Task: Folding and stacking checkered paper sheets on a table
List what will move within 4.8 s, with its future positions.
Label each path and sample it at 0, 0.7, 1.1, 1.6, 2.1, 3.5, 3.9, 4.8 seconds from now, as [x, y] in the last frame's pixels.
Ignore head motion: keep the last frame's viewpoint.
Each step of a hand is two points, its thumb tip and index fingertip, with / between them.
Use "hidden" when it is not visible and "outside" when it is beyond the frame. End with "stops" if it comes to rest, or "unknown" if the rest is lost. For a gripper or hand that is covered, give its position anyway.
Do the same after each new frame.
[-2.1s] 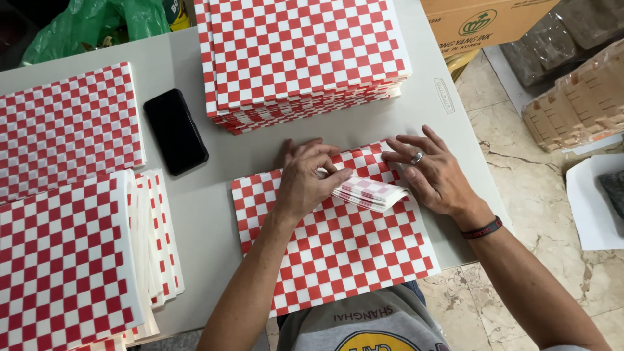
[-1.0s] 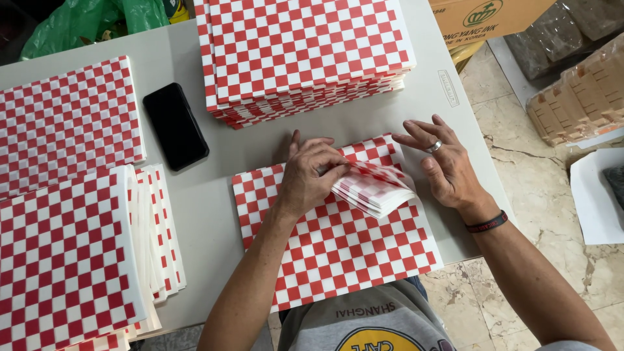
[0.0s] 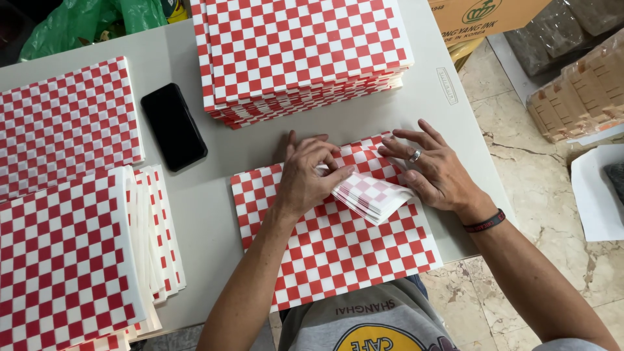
left hand: [351, 172]/[332, 172] [353, 172]/[337, 173] [353, 173]/[342, 151] [350, 168]/[346, 164] [348, 169]/[330, 177] [339, 166]/[331, 177] [348, 170]/[334, 171] [350, 171]/[345, 166]
right hand: [406, 173]/[383, 137] [408, 163]/[389, 130] [428, 162]/[408, 120] [424, 162]/[406, 118] [409, 164]/[390, 130] [412, 166]/[391, 129] [407, 168]/[387, 133] [422, 169]/[404, 121]

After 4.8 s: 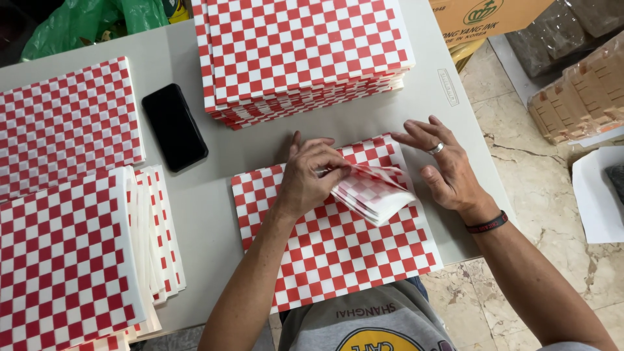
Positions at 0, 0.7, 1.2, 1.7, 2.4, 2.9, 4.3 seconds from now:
left hand: [351, 172]/[346, 167] [351, 175]/[339, 165] [357, 177]/[348, 152] [356, 176]/[341, 174] [356, 172]/[339, 174] [354, 175]/[346, 157] [353, 169]/[338, 173]
right hand: [423, 171]/[406, 122] [408, 166]/[389, 133] [423, 159]/[400, 125] [407, 168]/[388, 134] [410, 166]/[390, 131] [421, 166]/[402, 125] [406, 169]/[387, 134]

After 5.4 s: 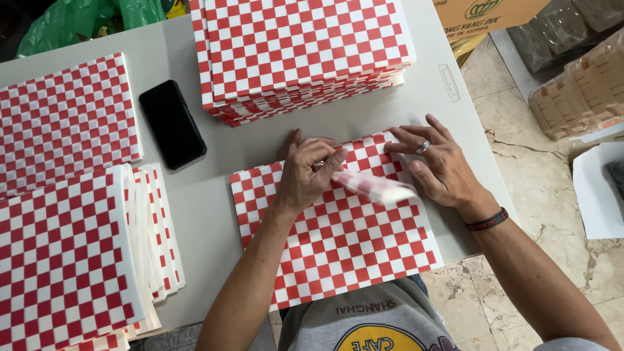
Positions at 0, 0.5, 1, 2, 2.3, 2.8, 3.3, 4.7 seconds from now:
left hand: [347, 156]/[340, 173] [350, 169]/[342, 165] [347, 153]/[342, 169] [346, 152]/[336, 170] [351, 163]/[337, 169] [350, 162]/[337, 167] [350, 168]/[349, 156] [351, 167]/[346, 165]
right hand: [411, 163]/[391, 127] [418, 169]/[396, 126] [408, 162]/[389, 125] [410, 161]/[388, 125] [406, 169]/[382, 133] [398, 161]/[400, 155] [393, 162]/[400, 166] [392, 163]/[404, 169]

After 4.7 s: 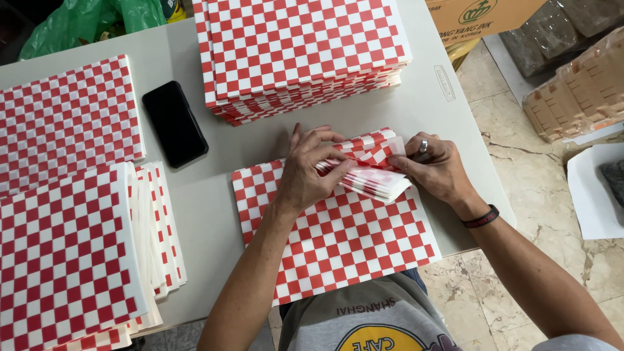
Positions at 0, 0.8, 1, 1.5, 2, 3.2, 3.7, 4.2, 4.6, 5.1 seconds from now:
bundle of red-and-white checkered paper sheets: [336, 216] [337, 217] [338, 218] [338, 217] [330, 217] [332, 186] [330, 227] [327, 220] stops
left hand: [351, 163]/[346, 162] [351, 155]/[342, 166] [352, 162]/[348, 141] [339, 163]/[338, 138] [228, 218]/[216, 184] [231, 245]/[219, 210] [223, 233]/[225, 192] [339, 157]/[350, 141] [343, 145]/[343, 159] [358, 151]/[340, 163]
right hand: [391, 160]/[402, 165] [415, 162]/[392, 151] [388, 170]/[389, 159] [392, 171]/[393, 170] [409, 158]/[407, 162] [432, 168]/[428, 155] [397, 200]/[401, 209] [392, 199]/[401, 209] [409, 152]/[394, 130] [405, 158]/[384, 135]

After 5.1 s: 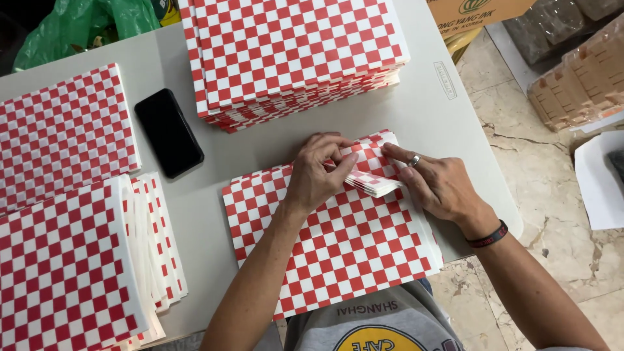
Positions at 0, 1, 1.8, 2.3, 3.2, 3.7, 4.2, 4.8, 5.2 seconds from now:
bundle of red-and-white checkered paper sheets: [331, 230] [332, 229] [333, 228] [333, 228] [334, 230] [331, 226] [331, 225] [339, 231] [351, 212]
left hand: [357, 157]/[339, 170] [359, 159]/[341, 170] [363, 161]/[343, 171] [358, 149]/[348, 169] [359, 150]/[343, 171] [350, 150]/[342, 171] [265, 260]/[218, 231] [238, 278]/[202, 222] [243, 289]/[244, 269]
right hand: [406, 165]/[384, 140] [409, 169]/[387, 140] [410, 164]/[393, 133] [422, 158]/[403, 129] [412, 165]/[392, 136] [442, 175]/[403, 150] [387, 179]/[399, 178] [424, 215]/[452, 241] [476, 223]/[478, 200]

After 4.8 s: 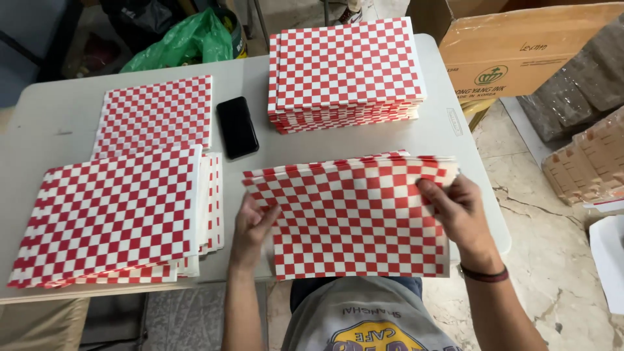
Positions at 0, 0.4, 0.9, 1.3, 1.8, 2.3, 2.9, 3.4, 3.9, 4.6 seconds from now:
bundle of red-and-white checkered paper sheets: [355, 213] [366, 197] [360, 143] [338, 62] [342, 80] [345, 73] [339, 71] [319, 69] stops
left hand: [281, 209]/[259, 175] [280, 223]/[282, 212] [272, 149]/[266, 129] [279, 46]/[277, 44] [294, 64]/[272, 61] [331, 108]/[327, 83] [325, 108]/[323, 89] [87, 187]/[65, 179] [51, 208]/[32, 214] [54, 207]/[28, 214]
right hand: [422, 186]/[439, 205] [457, 193]/[459, 176] [440, 118]/[433, 108] [388, 26]/[392, 24] [386, 44]/[397, 42] [415, 54]/[416, 49] [412, 68]/[415, 58] unknown

